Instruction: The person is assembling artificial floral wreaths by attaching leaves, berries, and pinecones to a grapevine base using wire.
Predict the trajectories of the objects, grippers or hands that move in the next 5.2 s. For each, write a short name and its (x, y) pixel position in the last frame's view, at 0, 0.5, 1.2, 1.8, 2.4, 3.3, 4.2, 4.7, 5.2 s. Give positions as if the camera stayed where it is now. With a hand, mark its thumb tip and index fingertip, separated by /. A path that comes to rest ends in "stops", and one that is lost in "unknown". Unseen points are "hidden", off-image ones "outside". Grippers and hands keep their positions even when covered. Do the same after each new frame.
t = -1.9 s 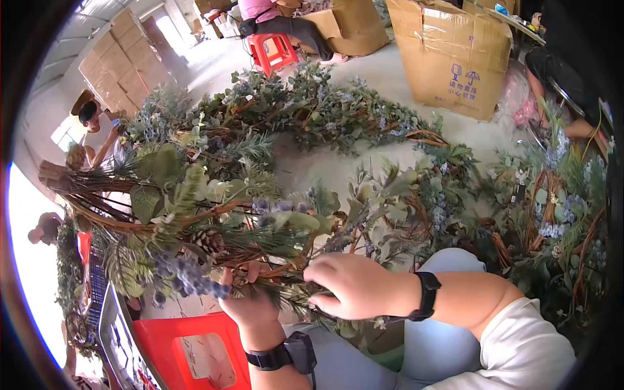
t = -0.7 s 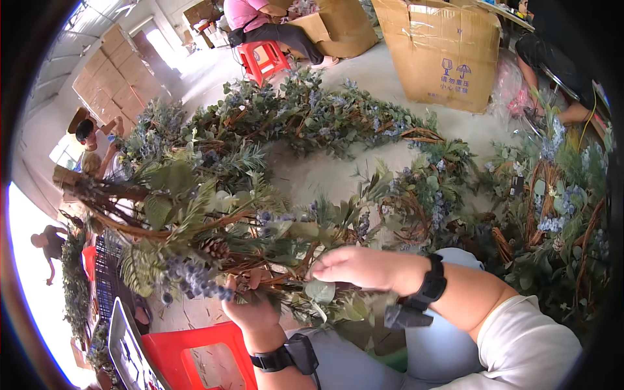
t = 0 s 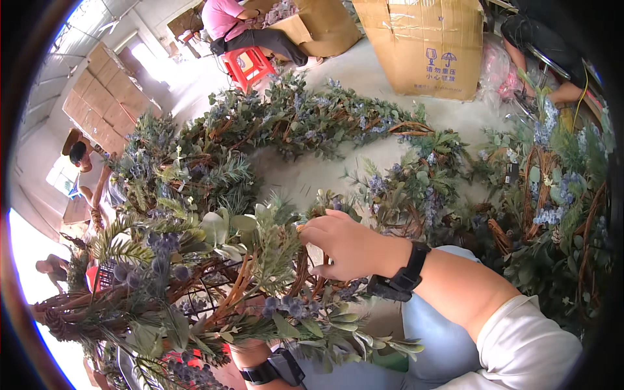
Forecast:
cone-shaped grapevine tree with leaves, blue berries and pinecones: (215, 288) (218, 299) (310, 141) (249, 183) (247, 201) (189, 212) (173, 189) (226, 165) (252, 174)
left hand: (214, 314)/(229, 298) (205, 302)/(214, 289) (339, 297)/(338, 277) (299, 273)/(295, 261) (306, 285)/(289, 265) (258, 295)/(237, 281) (255, 302)/(230, 280) (280, 294)/(240, 275) (294, 293)/(252, 270)
right hand: (318, 266)/(306, 243) (324, 276)/(315, 254) (340, 201)/(345, 190) (311, 257)/(308, 241) (318, 276)/(311, 264) (303, 315)/(282, 287) (297, 300)/(288, 278) (313, 294)/(302, 286) (314, 272)/(311, 274)

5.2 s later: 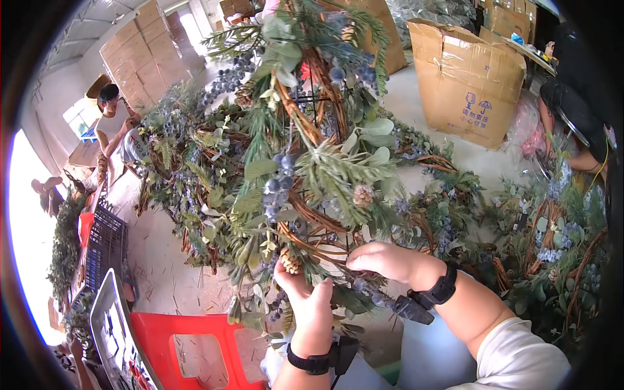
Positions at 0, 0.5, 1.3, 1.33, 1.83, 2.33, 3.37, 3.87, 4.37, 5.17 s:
cone-shaped grapevine tree with leaves, blue berries and pinecones: (312, 161) (314, 169) (330, 173) (329, 172) (290, 165) (249, 185) (290, 143) (296, 143) (368, 130) (352, 152)
left hand: (325, 283)/(285, 253) (319, 280)/(285, 253) (338, 272)/(286, 248) (339, 272)/(285, 248) (308, 275)/(266, 244) (283, 275)/(249, 250) (281, 297)/(263, 252) (272, 296)/(259, 251) (297, 305)/(284, 244) (272, 272)/(263, 241)
right hand: (348, 267)/(340, 270) (338, 280)/(352, 291) (365, 275)/(371, 265) (367, 271)/(372, 262) (359, 284)/(349, 275) (375, 230)/(369, 231) (421, 205)/(391, 182) (413, 173)/(407, 175) (398, 215)/(390, 184) (415, 235)/(412, 215)

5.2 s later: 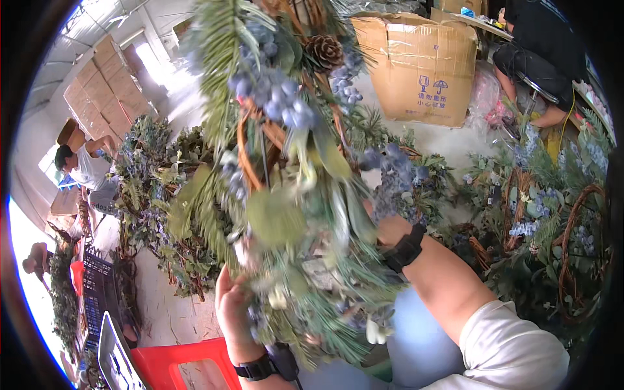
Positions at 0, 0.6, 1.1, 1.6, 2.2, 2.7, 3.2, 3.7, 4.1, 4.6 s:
cone-shaped grapevine tree with leaves, blue berries and pinecones: (288, 166) (319, 141) (309, 154) (300, 160) (304, 156) (287, 145) (273, 148) (274, 141) (265, 137) (232, 179)
left hand: (236, 293)/(225, 265) (322, 300)/(330, 285) (314, 296)/(313, 288) (272, 276)/(276, 282) (304, 300)/(307, 283) (315, 291)/(303, 292) (316, 284)/(305, 287) (310, 283)/(315, 282) (311, 277)/(313, 277) (317, 275)/(317, 262)
right hand: (369, 234)/(364, 214) (350, 169)/(352, 164) (337, 183)/(337, 179) (328, 186)/(332, 187) (334, 182)/(344, 180) (325, 197)/(336, 190) (322, 202)/(335, 192) (324, 197)/(337, 183) (329, 198)/(340, 181) (323, 220)/(322, 191)

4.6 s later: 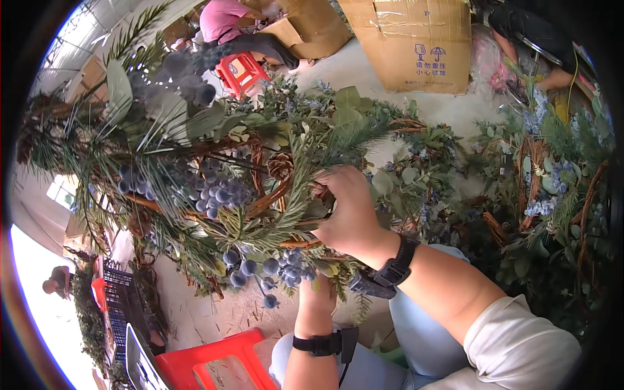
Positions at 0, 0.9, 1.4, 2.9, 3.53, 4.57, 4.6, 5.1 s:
cone-shaped grapevine tree with leaves, blue berries and pinecones: (224, 180) (315, 142) (337, 138) (249, 232) (232, 240) (223, 237) stops
left hand: (325, 267)/(325, 253) (307, 267)/(279, 247) (357, 292)/(329, 253) (256, 322)/(264, 326) (264, 305)/(270, 315) (264, 310)/(268, 325) stops
right hand: (321, 213)/(315, 183) (336, 172)/(344, 163) (364, 150)/(360, 146) (297, 226)/(294, 210) (292, 264)/(276, 244) (303, 256)/(269, 244) (304, 257)/(267, 244) (295, 245)/(294, 233)

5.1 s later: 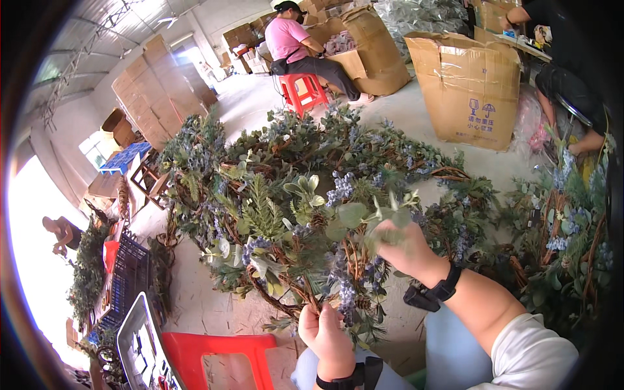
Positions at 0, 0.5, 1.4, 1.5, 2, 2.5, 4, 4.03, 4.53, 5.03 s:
cone-shaped grapevine tree with leaves, blue berries and pinecones: (307, 232) (288, 238) (300, 237) (301, 236) (308, 234) (303, 234) (328, 216) (333, 214) (359, 207) (357, 244)
left hand: (324, 305)/(329, 314) (313, 308)/(316, 311) (330, 306)/(333, 317) (330, 306)/(334, 316) (328, 307)/(333, 315) (327, 308)/(332, 317) (321, 317)/(325, 327) (323, 317)/(326, 327) (370, 336)/(351, 289) (357, 329)/(350, 280)
right hand: (370, 249)/(371, 239) (352, 272)/(343, 259) (349, 272)/(352, 261) (350, 264)/(351, 267) (362, 264)/(360, 259) (354, 261)/(352, 263) (357, 240)/(359, 236) (360, 239)/(361, 234) (384, 225)/(388, 212) (364, 250)/(369, 230)

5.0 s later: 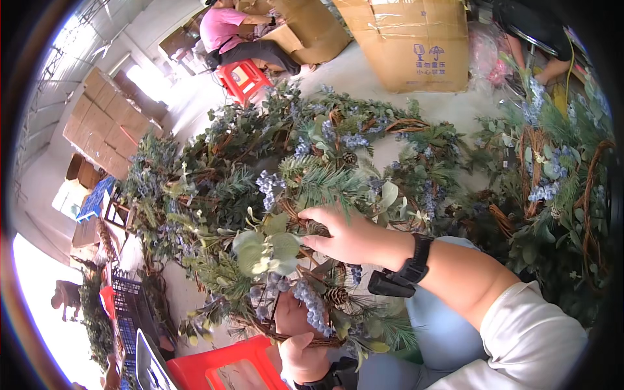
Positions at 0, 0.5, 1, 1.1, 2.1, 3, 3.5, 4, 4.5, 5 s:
cone-shaped grapevine tree with leaves, blue berries and pinecones: (293, 239) (264, 249) (254, 215) (262, 208) (265, 176) (208, 206) (195, 222) (227, 225) (233, 241) (242, 240)
left hand: (305, 335)/(296, 278) (257, 341)/(251, 288) (238, 339)/(235, 306) (244, 332)/(239, 301) (271, 360)/(269, 351) (321, 348)/(326, 345) (310, 352)/(310, 344) (287, 362)/(279, 360) (277, 371)/(269, 366) (310, 375)/(307, 370)
right hand: (305, 242)/(307, 218) (309, 280)/(320, 277) (318, 250)/(310, 248) (315, 240)/(304, 237) (322, 221)/(308, 198) (323, 261)/(315, 235) (314, 281)/(306, 259) (304, 278)/(298, 259) (300, 287)/(298, 279) (303, 288)/(300, 277)

